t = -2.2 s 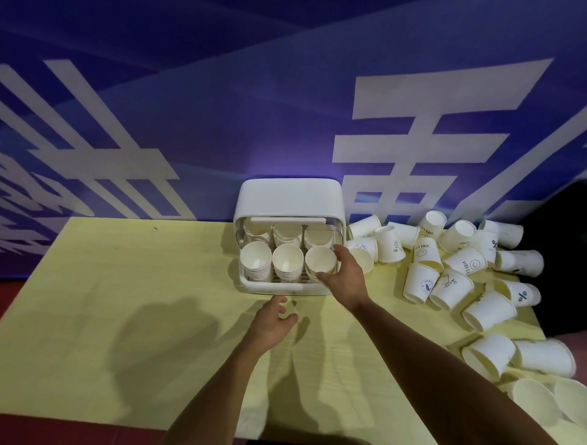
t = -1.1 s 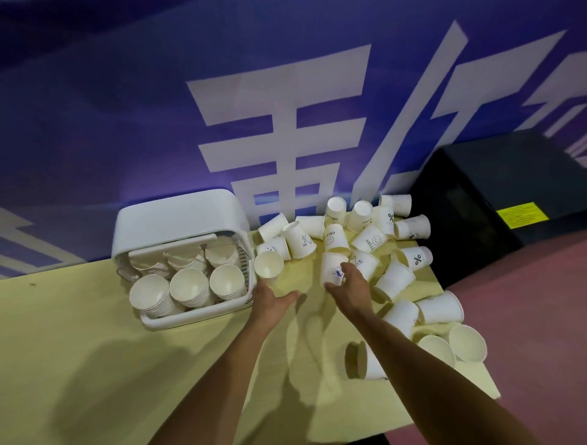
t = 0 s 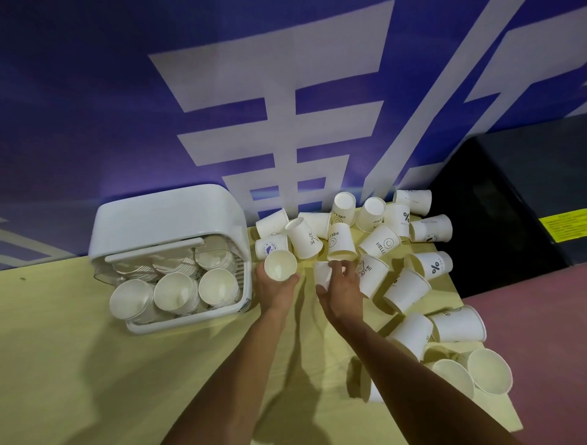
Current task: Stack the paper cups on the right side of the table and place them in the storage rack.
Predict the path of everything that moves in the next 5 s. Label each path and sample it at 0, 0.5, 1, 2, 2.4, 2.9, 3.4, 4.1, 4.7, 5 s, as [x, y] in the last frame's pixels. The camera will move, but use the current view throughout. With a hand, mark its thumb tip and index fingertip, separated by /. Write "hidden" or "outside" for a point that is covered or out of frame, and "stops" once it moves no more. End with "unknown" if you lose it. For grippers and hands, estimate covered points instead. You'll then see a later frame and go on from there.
white paper cup: [281, 267] [281, 288] [247, 312] [180, 347] [179, 349] [187, 347] [220, 324] [238, 279] [207, 282] [215, 285]
white paper cup with blue logo: [326, 275] [318, 287] [288, 279] [204, 283] [197, 282] [205, 295] [205, 295] [205, 295] hidden hidden
left hand: [298, 273]/[268, 261] [296, 289]/[273, 280] [260, 318]/[237, 300] [187, 358]/[176, 332] [185, 363]/[175, 334] [191, 359]/[179, 332] [224, 333]/[209, 314] [216, 341]/[214, 323] [192, 359]/[185, 341] [193, 360]/[186, 342]
right hand: [316, 276]/[331, 269] [310, 304]/[332, 274] [278, 303]/[304, 261] [202, 305]/[215, 257] [207, 300]/[212, 265] [224, 307]/[234, 273] [227, 338]/[240, 297] [221, 309]/[242, 271] [192, 306]/[210, 272] [199, 307]/[220, 271]

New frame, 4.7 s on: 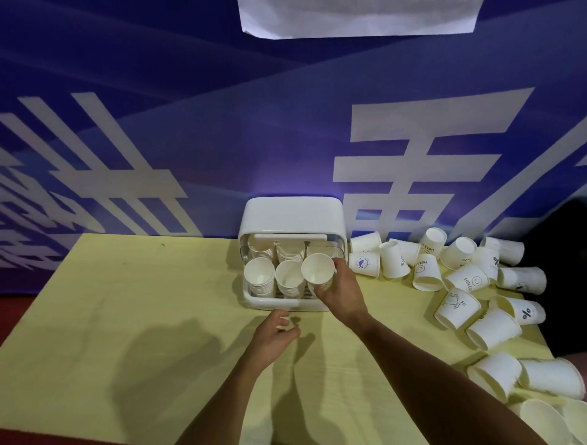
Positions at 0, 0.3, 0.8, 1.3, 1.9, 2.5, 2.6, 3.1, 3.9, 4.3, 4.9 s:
white paper cup with dark print: hidden hidden hidden [472, 409] [484, 417] [479, 409] [477, 403] [448, 380] [342, 337] [310, 335] [298, 333]
white paper cup: [495, 374] [495, 374] [495, 374] [495, 374] [488, 370] [477, 369] [477, 368] [459, 361] [371, 284] [327, 261] [322, 278]
left hand: [299, 330]/[292, 316] [300, 331]/[292, 317] [326, 331]/[320, 318] [412, 347]/[401, 330] [476, 411]/[468, 379] [474, 424]/[464, 388] [471, 418]/[462, 385] [447, 394]/[433, 361] [348, 359]/[326, 331] [312, 348]/[292, 324] [299, 340]/[280, 323]
right hand: [311, 286]/[327, 263] [313, 289]/[332, 265] [350, 298]/[370, 275] [442, 322]/[466, 307] [510, 371]/[526, 355] [501, 388]/[496, 362] [510, 394]/[495, 361] [474, 357]/[468, 342] [368, 301]/[379, 277] [319, 276]/[336, 250] [323, 292]/[337, 267]

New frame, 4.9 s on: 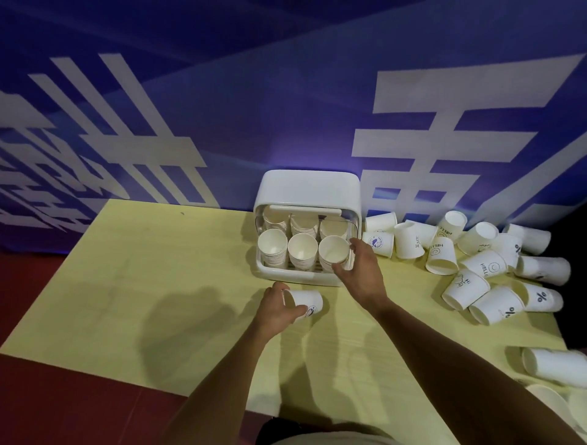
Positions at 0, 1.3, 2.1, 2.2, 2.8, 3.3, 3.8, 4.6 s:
white paper cup with dark print: [306, 303] [341, 238] [333, 251] stops
white paper cup: [548, 400] [548, 400] [548, 400] [548, 400] [548, 400] [550, 409] [554, 410] [418, 321]
white paper cup: [578, 408] [578, 408] [578, 408] [578, 408] [578, 408] outside [585, 411] [465, 310]
left hand: [307, 309]/[290, 292] [318, 284]/[316, 283] [309, 293]/[304, 286] [320, 294]/[315, 287] [447, 342]/[440, 326] [526, 429]/[526, 375] [543, 434]/[555, 390] [426, 343]/[409, 301]
right hand: [334, 266]/[350, 242] [334, 251]/[348, 228] [340, 265]/[357, 241] [354, 269]/[374, 245] [506, 336]/[532, 322] outside [575, 421]/outside [454, 323]/[482, 303]

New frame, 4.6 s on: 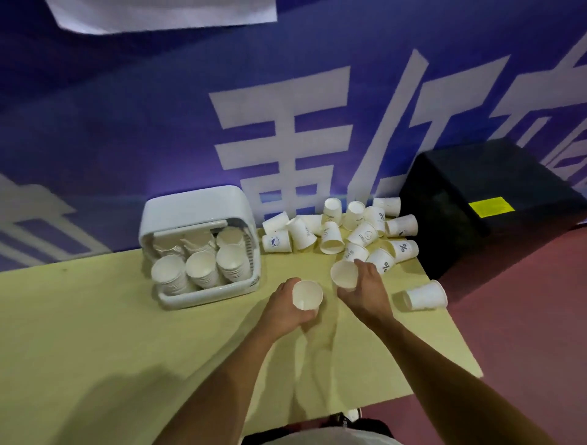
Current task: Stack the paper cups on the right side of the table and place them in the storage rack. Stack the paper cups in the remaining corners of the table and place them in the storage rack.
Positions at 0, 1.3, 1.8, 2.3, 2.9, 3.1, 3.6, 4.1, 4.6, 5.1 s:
white paper cup: [307, 296] [176, 253] [184, 252] [193, 259] [199, 264] stops
white paper cup: [345, 275] [224, 248] [226, 254] [228, 257] stops
left hand: [318, 313]/[303, 283] [195, 261]/[172, 241] [201, 260]/[180, 244] [206, 270]/[183, 254] [207, 271]/[187, 258] [207, 270]/[186, 257] [259, 263]/[249, 253] [353, 272]/[343, 257] [388, 279]/[375, 255] [385, 272]/[372, 254]
right hand: [337, 288]/[354, 265] [217, 263]/[224, 231] [221, 269]/[230, 240] [222, 262]/[234, 243] [224, 265]/[236, 247] [225, 265]/[236, 243] [278, 262]/[290, 246] [384, 280]/[400, 272] [427, 282]/[443, 288] [416, 282]/[436, 286]

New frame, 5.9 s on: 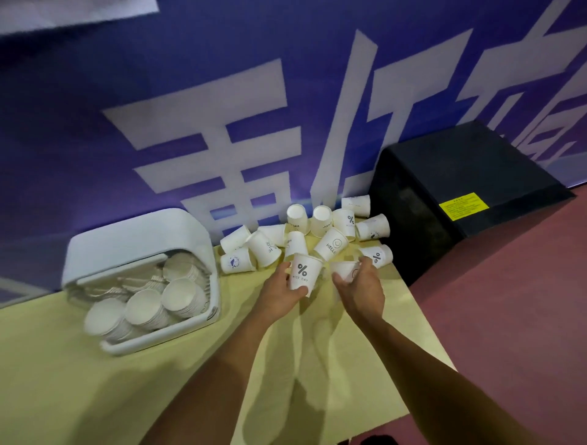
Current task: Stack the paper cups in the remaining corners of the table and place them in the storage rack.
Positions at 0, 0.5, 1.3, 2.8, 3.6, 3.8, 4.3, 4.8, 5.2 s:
white paper cup: [345, 273] [237, 268] [172, 287] [180, 294] stops
paper cup with percent sign: [304, 273] [189, 301] [129, 297] [141, 307] stops
paper cup with percent sign: [376, 256] [376, 256] [376, 256] [376, 256] [376, 256] [376, 256] [377, 265] [366, 268] [362, 277]
left hand: [308, 288]/[292, 262] [189, 324]/[185, 304] [137, 322]/[112, 303] [144, 319]/[117, 301] [220, 302]/[205, 289] [261, 295]/[247, 280] [319, 285]/[303, 266] stops
right hand: [334, 274]/[357, 263] [218, 281]/[243, 251] [149, 302]/[168, 264] [178, 309]/[189, 278] [254, 298]/[273, 270] [294, 296]/[312, 271] [359, 287]/[369, 269] [378, 279]/[372, 257] [381, 284]/[368, 271]

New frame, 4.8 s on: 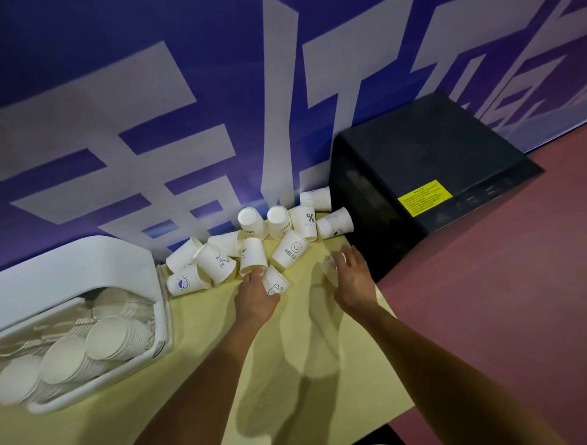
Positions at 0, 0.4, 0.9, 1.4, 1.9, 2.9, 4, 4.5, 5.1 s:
paper cup with bear drawing: [274, 282] [275, 284] [244, 297] [148, 347] [40, 370] [67, 342] [91, 348] [80, 352] [80, 352]
paper cup with percent sign: [333, 269] [329, 279] [282, 272] [173, 296] [69, 337] [92, 340] [103, 342] stops
left hand: [277, 294]/[262, 271] [277, 297]/[262, 275] [248, 310]/[229, 293] [148, 370]/[129, 349] [31, 400]/outside [62, 372]/[15, 357] [69, 372]/[44, 357] [103, 351]/[85, 337] [194, 311]/[180, 295]
right hand: [344, 283]/[336, 259] [347, 288]/[334, 274] [284, 294]/[290, 264] [170, 320]/[179, 285] [53, 367]/[75, 315] [76, 364]/[96, 320] [88, 363]/[114, 317] [121, 345]/[148, 299] [220, 307]/[244, 276]

